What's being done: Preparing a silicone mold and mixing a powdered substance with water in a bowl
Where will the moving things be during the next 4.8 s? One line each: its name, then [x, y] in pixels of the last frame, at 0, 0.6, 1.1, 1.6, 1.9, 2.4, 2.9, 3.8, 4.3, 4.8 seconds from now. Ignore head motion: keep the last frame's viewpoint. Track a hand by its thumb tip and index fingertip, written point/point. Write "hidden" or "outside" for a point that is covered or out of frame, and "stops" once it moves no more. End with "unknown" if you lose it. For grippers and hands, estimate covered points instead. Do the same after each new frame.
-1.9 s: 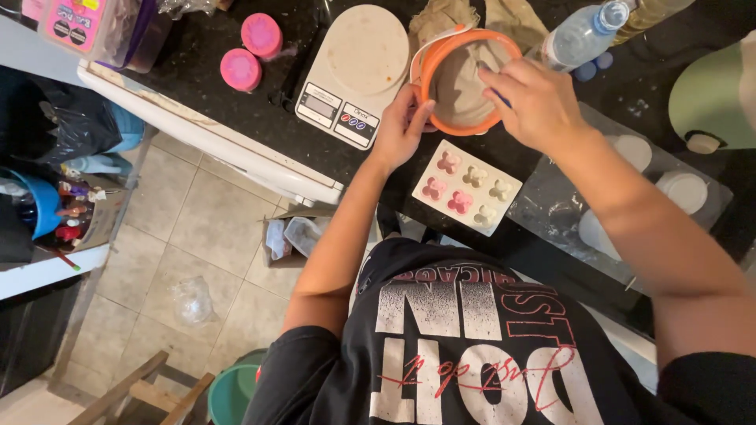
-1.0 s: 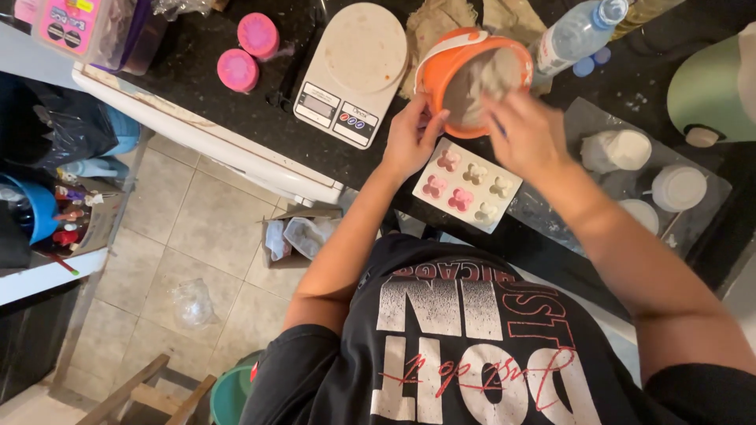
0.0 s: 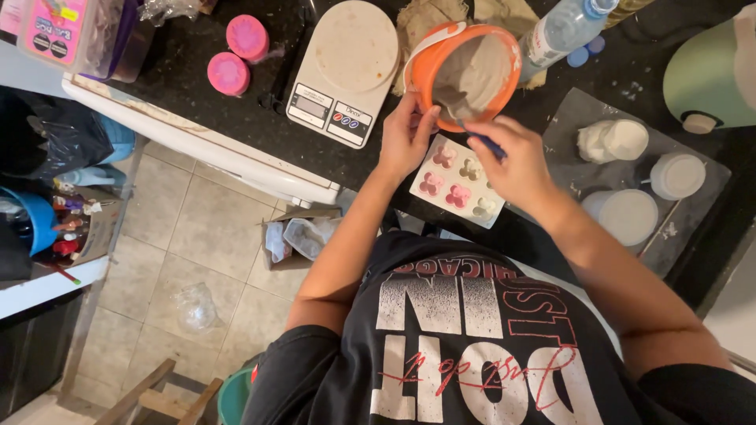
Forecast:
spoon with dark blue handle: [470, 128] [487, 102] [475, 100] [486, 92] [465, 108] [464, 115] [492, 98] [473, 105] [468, 120] [481, 102]
right hand: [475, 132]/[469, 122] [485, 104]/[484, 91] [478, 97]/[472, 89] [479, 102]/[475, 87] [460, 124]/[457, 113] [464, 125]/[467, 117] [476, 105]/[477, 94] [466, 109]/[460, 102] [459, 121]/[463, 108] [493, 131]/[518, 98]

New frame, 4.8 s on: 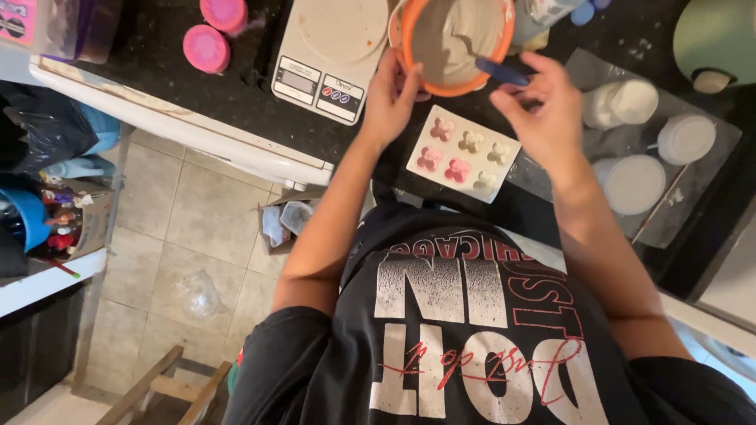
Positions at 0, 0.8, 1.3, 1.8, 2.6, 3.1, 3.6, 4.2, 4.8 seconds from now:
small orange bucket with white handle: [455, 41] [453, 41] [458, 49] [447, 51] [442, 67] [442, 71] [441, 71] [442, 69] [446, 68]
spoon with dark blue handle: [484, 64] [484, 64] [464, 73] [482, 65] [514, 156] [499, 173] [481, 179] [510, 156] [494, 80]
white silicone bear mold: [463, 155] [477, 143] stops
left hand: [420, 67]/[412, 75] [416, 67]/[408, 68] [433, 96]/[417, 98] [419, 87]/[410, 87] [411, 75]/[410, 68] [411, 76]/[409, 68] [410, 76]/[408, 69] [410, 80]/[409, 69] [420, 102]/[413, 97]
right hand: [495, 97]/[522, 59] [492, 102]/[524, 63] [476, 72]/[472, 66] [534, 74]/[520, 70] [565, 168]/[554, 162] [535, 193]/[531, 181] [503, 203]/[499, 193] [553, 170]/[544, 161] [531, 106]/[526, 91]

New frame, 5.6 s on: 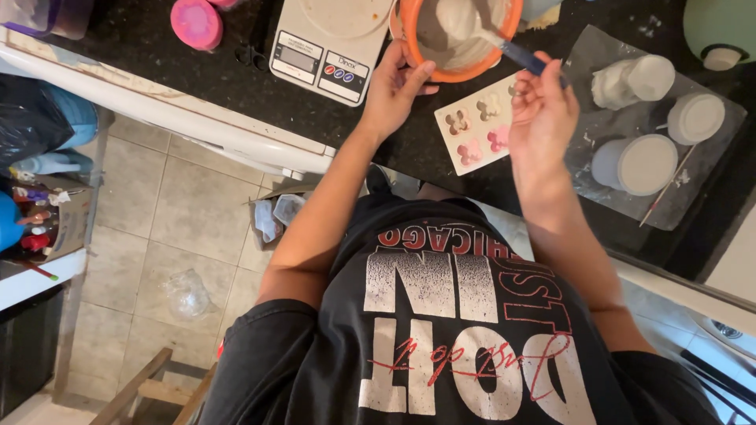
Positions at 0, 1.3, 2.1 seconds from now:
spoon with dark blue handle: [501, 45] [534, 138] [535, 130]
left hand: [431, 66]/[422, 68] [419, 27]/[421, 28] [419, 21]/[422, 33]
right hand: [554, 65]/[539, 58] [585, 156]/[574, 147] [585, 137]/[570, 132]

